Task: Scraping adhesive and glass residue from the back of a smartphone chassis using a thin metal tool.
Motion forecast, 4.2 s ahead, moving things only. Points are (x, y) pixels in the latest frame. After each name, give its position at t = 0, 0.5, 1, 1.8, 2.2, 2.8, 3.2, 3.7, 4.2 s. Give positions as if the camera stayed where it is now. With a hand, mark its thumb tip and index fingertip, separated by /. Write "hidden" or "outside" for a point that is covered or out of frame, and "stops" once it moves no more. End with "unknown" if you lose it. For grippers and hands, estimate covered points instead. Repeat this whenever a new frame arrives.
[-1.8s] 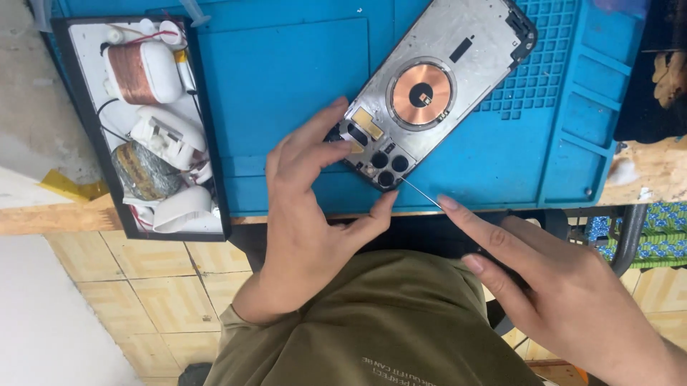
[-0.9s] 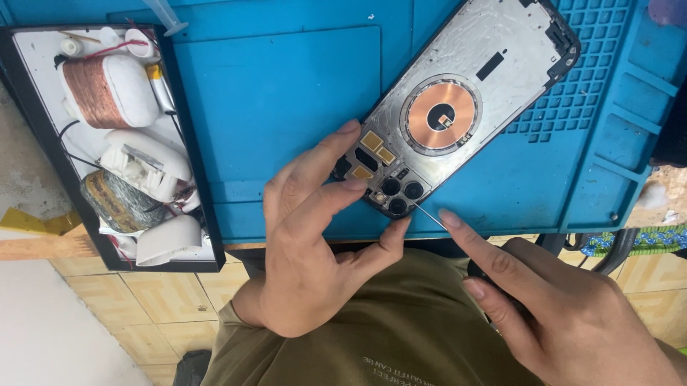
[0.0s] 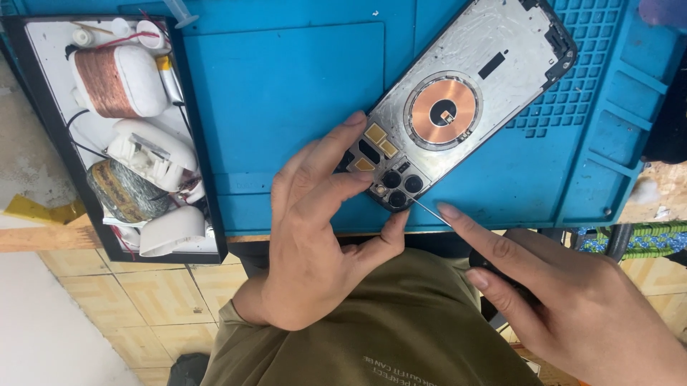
smartphone chassis with copper coil: (445, 110) (449, 115) (450, 118) (450, 123) (462, 168) (456, 161) (454, 161) (451, 164) (446, 155)
thin metal tool with black handle: (492, 264) (488, 264) (489, 265) (511, 283) (535, 234) (521, 224) (522, 217) (530, 198) (535, 164)
left hand: (409, 213)/(368, 180) (403, 207)/(367, 184) (403, 209)/(368, 193) (422, 215)/(373, 179) (392, 215)/(382, 199) (392, 210)/(373, 192) (391, 207)/(372, 189) (387, 207)/(371, 195) (389, 194)/(375, 164)
right hand: (478, 288)/(451, 213) (474, 288)/(448, 215) (466, 285)/(443, 214) (498, 310)/(473, 235) (514, 273)/(477, 202) (500, 260)/(465, 193) (499, 259)/(461, 185) (514, 242)/(447, 171) (539, 192)/(468, 149)

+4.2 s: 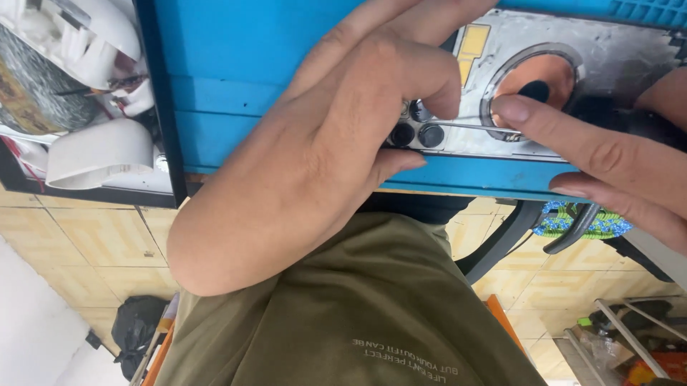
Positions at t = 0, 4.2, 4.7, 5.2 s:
smartphone chassis with copper coil: (537, 92) (545, 90) (555, 92) (527, 96)
thin metal tool with black handle: (590, 129) hidden hidden (610, 226)
left hand: (422, 144)/(444, 89) (437, 142)/(437, 120) (451, 134)/(448, 119) (434, 178)/(448, 101)

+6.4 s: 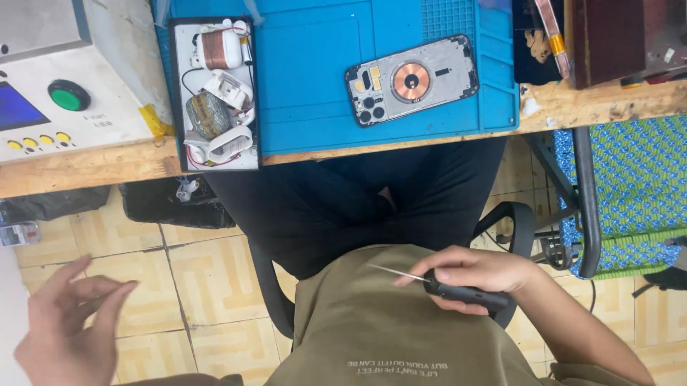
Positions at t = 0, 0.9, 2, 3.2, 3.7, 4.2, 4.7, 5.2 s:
smartphone chassis with copper coil: (412, 80) (408, 85) (395, 53) stops
thin metal tool with black handle: (451, 287) (473, 270) (481, 175) (447, 182) (440, 184) (438, 180) (461, 212) (444, 208)
left hand: (132, 282)/(83, 258) (412, 125)/(417, 57) (393, 128)/(344, 93) (392, 119)/(393, 107) (388, 122)/(389, 112) (387, 119)/(386, 111) (407, 158)/(397, 145) (353, 209)/(368, 205)
right hand: (438, 277)/(401, 287) (481, 282)/(437, 264) (472, 201)/(449, 151) (436, 194)/(437, 150) (430, 192)/(436, 152) (427, 188)/(435, 150) (451, 236)/(436, 186) (436, 229)/(399, 201)

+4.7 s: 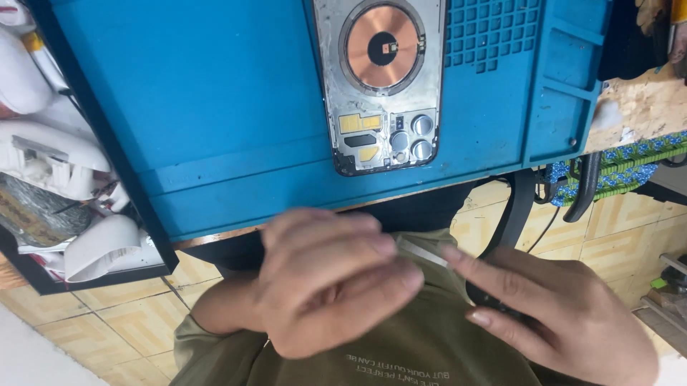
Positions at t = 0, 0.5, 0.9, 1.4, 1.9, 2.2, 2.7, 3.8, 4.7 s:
thin metal tool with black handle: (488, 292) (470, 304) (428, 313) (423, 315) (538, 217) (529, 195) (538, 191) (550, 166) (536, 168)
left hand: (421, 265)/(408, 270) (340, 350)/(362, 336) (338, 347)/(336, 338) (322, 346)/(337, 332) (24, 328)/(29, 306) (82, 311)/(47, 311) (257, 342)/(261, 293) (380, 203)/(337, 230) (379, 200)/(340, 230)
right hand: (472, 317)/(451, 247) (458, 332)/(404, 299) (409, 338)/(356, 318) (410, 341)/(357, 320) (530, 253)/(484, 198) (523, 246)/(473, 188) (527, 243)/(475, 177) (547, 214)/(475, 161) (530, 215)/(464, 158)

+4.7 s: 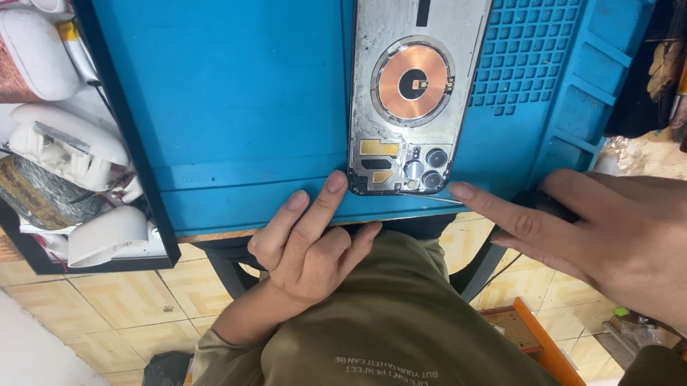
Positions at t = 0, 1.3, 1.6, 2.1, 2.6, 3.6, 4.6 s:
thin metal tool with black handle: (528, 211) (517, 214) (514, 214) (508, 212) (498, 210) (502, 205) outside
left hand: (380, 222)/(338, 245) (381, 221)/(339, 238) (383, 223)/(340, 238) (381, 221)/(338, 240) (379, 226)/(339, 239) (384, 231)/(341, 241) outside
right hand: (517, 252)/(464, 192) (506, 252)/(454, 199) (497, 245)/(447, 195) (492, 244)/(442, 192) (483, 248)/(433, 195) (479, 247)/(437, 187) outside/(362, 381)

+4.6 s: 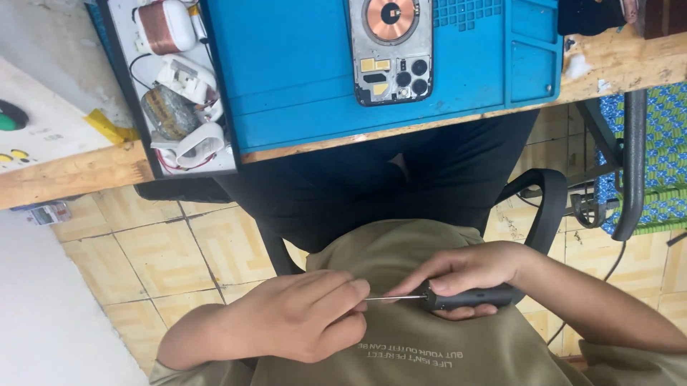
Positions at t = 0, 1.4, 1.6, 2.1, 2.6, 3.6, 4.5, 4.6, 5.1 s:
thin metal tool with black handle: (456, 297) (512, 132) (512, 135) (514, 146) (509, 144) (507, 136) (493, 157) (494, 155) (496, 150)
left hand: (357, 300)/(334, 317) (337, 227)/(332, 203) (372, 138)/(375, 131) (365, 132)/(381, 118) (369, 130)/(383, 119) (368, 127)/(372, 125) (381, 126)/(376, 118) (375, 125)/(379, 116) (368, 131)/(376, 117)
right hand: (434, 291)/(384, 303) (498, 163)/(461, 119) (500, 176)/(465, 122) (501, 189)/(465, 130) (499, 186)/(460, 129) (494, 180)/(458, 122) (474, 188)/(450, 127) (474, 184)/(451, 123) (479, 181)/(452, 120)

